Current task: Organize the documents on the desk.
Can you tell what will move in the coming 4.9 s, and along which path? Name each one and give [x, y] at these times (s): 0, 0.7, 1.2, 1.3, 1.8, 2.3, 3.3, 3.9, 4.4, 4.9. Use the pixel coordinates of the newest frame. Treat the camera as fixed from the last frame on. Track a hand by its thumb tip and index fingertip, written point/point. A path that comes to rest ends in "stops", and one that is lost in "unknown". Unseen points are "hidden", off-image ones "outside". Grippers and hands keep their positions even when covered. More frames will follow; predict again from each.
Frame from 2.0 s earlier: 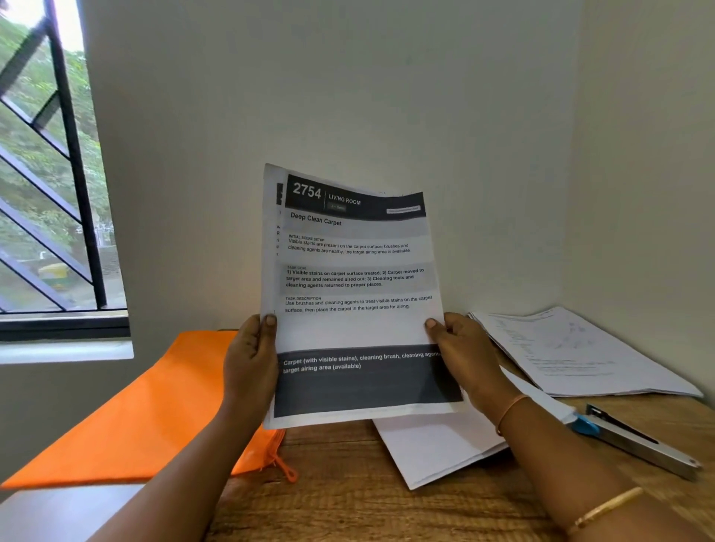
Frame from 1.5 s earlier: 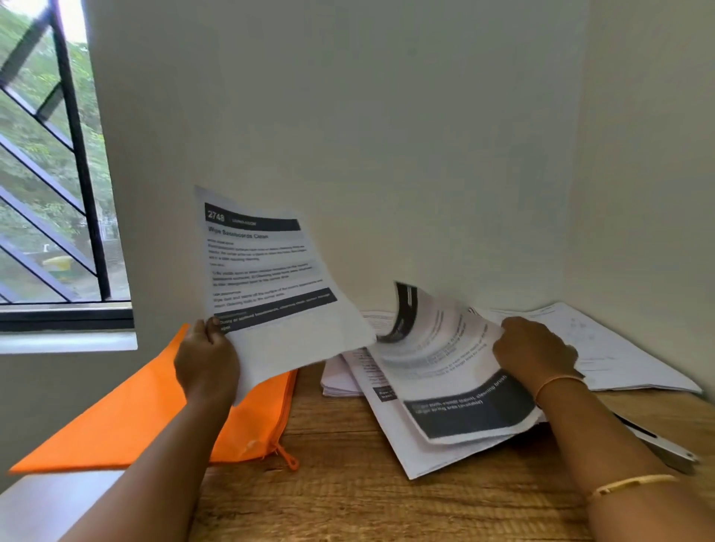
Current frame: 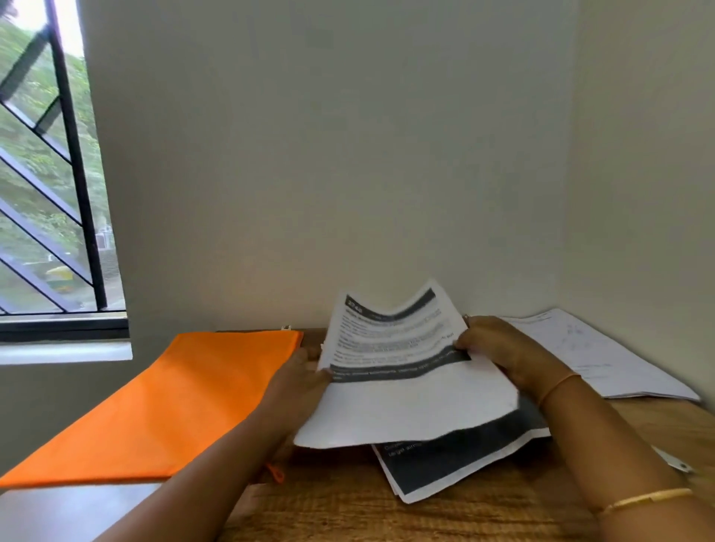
stack of printed papers: [447, 441] [441, 408] [444, 384] [437, 364] [434, 284] [418, 333] [430, 355] [423, 339] [423, 343] [426, 351]
left hand: [333, 363]/[329, 356] [408, 399]/[361, 356] [392, 361]/[331, 329] [385, 356]/[338, 324] [349, 324]/[324, 290] [354, 337]/[350, 312] [348, 317]/[340, 297] [358, 335]/[350, 315] [362, 342]/[360, 332] [358, 352]/[357, 345]
right hand: [456, 348]/[444, 348] [461, 385]/[467, 363] [458, 351]/[460, 333] [459, 343]/[466, 327] [472, 286]/[468, 282] [462, 293]/[457, 279] [465, 308]/[452, 293] [455, 326]/[445, 309] [454, 334]/[442, 326] [460, 350]/[449, 338]

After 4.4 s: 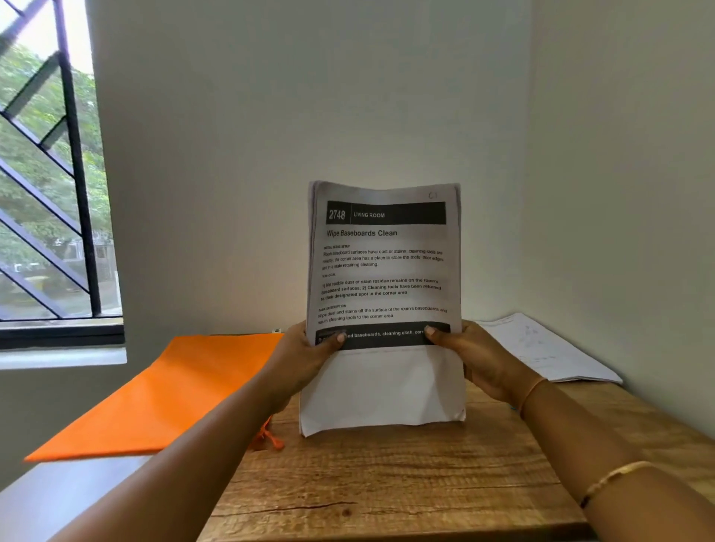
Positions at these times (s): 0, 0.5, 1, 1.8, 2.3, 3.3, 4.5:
stack of printed papers: [384, 307] [385, 308] [371, 401] stops
left hand: [347, 333]/[346, 326] [344, 342]/[343, 337] [336, 407]/[325, 361] [353, 399]/[353, 355] [370, 382]/[371, 320] [346, 394]/[343, 374] [330, 401]/[341, 386]
right hand: [422, 327]/[412, 322] [426, 340]/[419, 332] [429, 387]/[431, 384] [409, 444]/[409, 426] [368, 427]/[362, 383] [409, 434]/[419, 402] [390, 433]/[380, 401]

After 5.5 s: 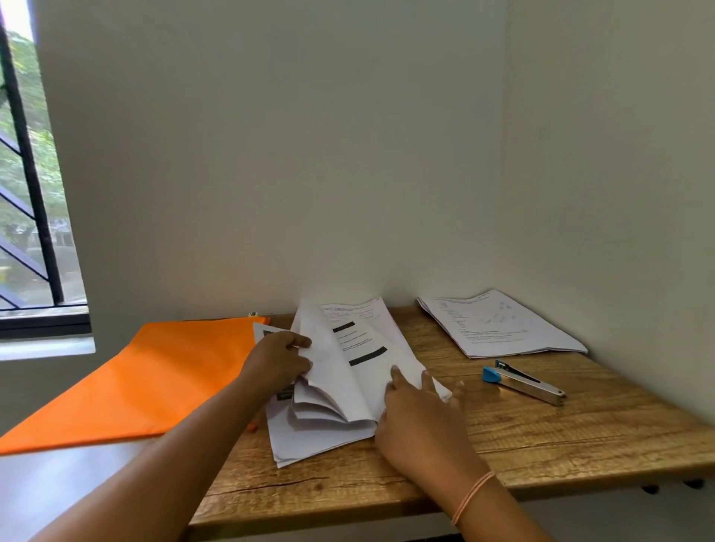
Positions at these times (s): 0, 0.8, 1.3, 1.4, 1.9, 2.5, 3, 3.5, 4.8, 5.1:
stack of printed papers: [344, 386] [339, 382] [335, 382] [335, 383] [335, 384] [334, 384] [334, 382] [333, 384] [332, 382] [324, 383]
left hand: [308, 364]/[308, 340] [314, 360]/[296, 299] [298, 356]/[312, 342] [296, 349]/[314, 345] [315, 363]/[306, 347] [318, 368]/[310, 349] [314, 369]/[319, 328] [321, 365]/[318, 363] [315, 353]/[318, 362] [325, 370]/[314, 355]
right hand: [378, 415]/[382, 377] [360, 408]/[352, 356] [383, 378]/[358, 393] [390, 387]/[385, 383] [368, 404]/[371, 361] [376, 410]/[373, 376] [323, 417]/[303, 412] [380, 413]/[380, 391] [378, 409]/[381, 382] [366, 405]/[356, 385]

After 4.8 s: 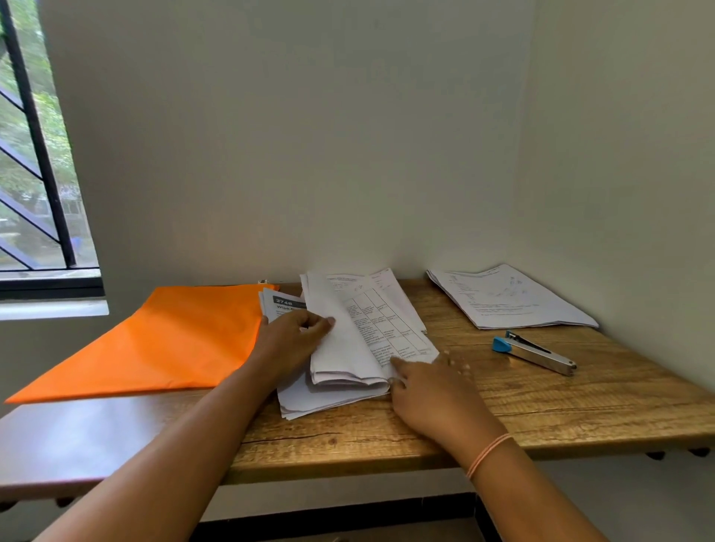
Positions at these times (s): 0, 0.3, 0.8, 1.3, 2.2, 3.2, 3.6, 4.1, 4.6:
stack of printed papers: [344, 346] [336, 347] [329, 349] [342, 339] [362, 280] [359, 242] [361, 282] [328, 283] [336, 293]
left hand: [327, 318]/[330, 327] [337, 335]/[325, 320] [313, 320]/[336, 318] [372, 280]/[353, 269] [324, 308]/[319, 294] [310, 285]/[301, 266] [313, 301]/[315, 283] [296, 287]/[295, 285] [300, 292]/[297, 290]
right hand: [389, 373]/[392, 348] [378, 369]/[368, 350] [370, 341]/[342, 346] [383, 270]/[374, 310] [432, 299]/[423, 287] [422, 270]/[412, 257] [426, 294]/[413, 278] [417, 298]/[420, 305] [448, 283]/[441, 282]

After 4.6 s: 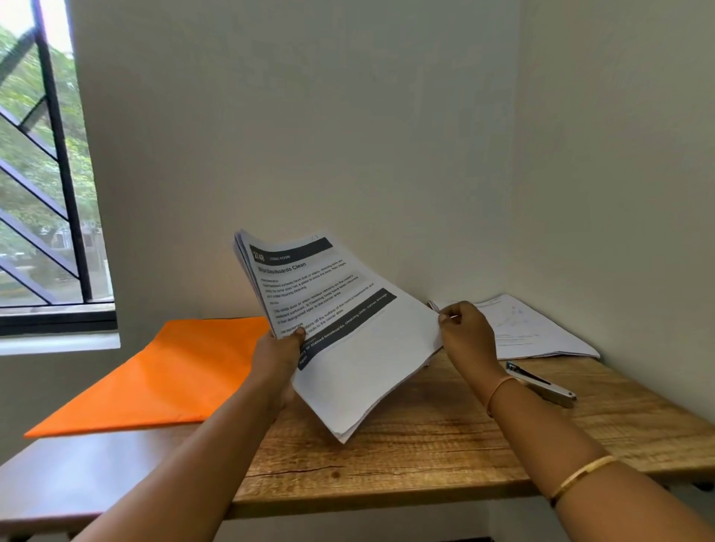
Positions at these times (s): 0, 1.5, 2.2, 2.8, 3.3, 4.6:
stack of printed papers: [338, 326] [383, 299] [382, 317] [373, 328] [317, 290] [374, 282]
left hand: [305, 326]/[302, 324] [298, 330]/[292, 302] [301, 360]/[301, 336] [306, 361]/[310, 347] [298, 331]/[294, 321] [328, 340]/[326, 324]
right hand: [446, 315]/[439, 315] [460, 296]/[456, 291] [455, 337]/[451, 333] [451, 330]/[444, 329] [424, 307]/[423, 326] [425, 328]/[419, 312]

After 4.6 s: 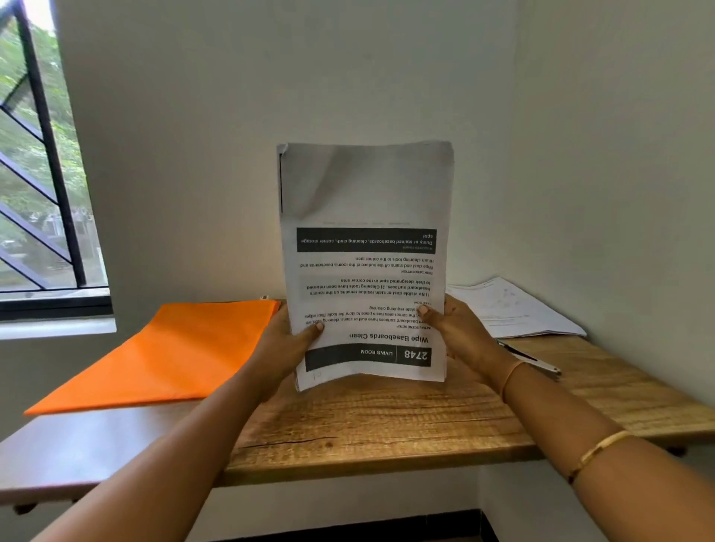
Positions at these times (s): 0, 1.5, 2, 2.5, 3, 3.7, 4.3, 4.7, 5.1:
stack of printed papers: [366, 263] [362, 282] [376, 305] [370, 291] [351, 275] [365, 243] [367, 267] [322, 278] [322, 277]
left hand: [322, 320]/[320, 304] [285, 307]/[281, 296] [293, 351]/[293, 343] [303, 333]/[300, 329] [330, 324]/[320, 316] [323, 288]/[306, 264] [324, 319]/[313, 295] [295, 318]/[278, 301] [295, 319]/[280, 303]
right hand: [416, 307]/[411, 293] [442, 283]/[433, 282] [454, 314]/[442, 309] [446, 294]/[438, 288] [388, 293]/[377, 318] [415, 265]/[407, 255] [416, 309]/[409, 303] [426, 341]/[417, 344] [412, 312]/[410, 326]

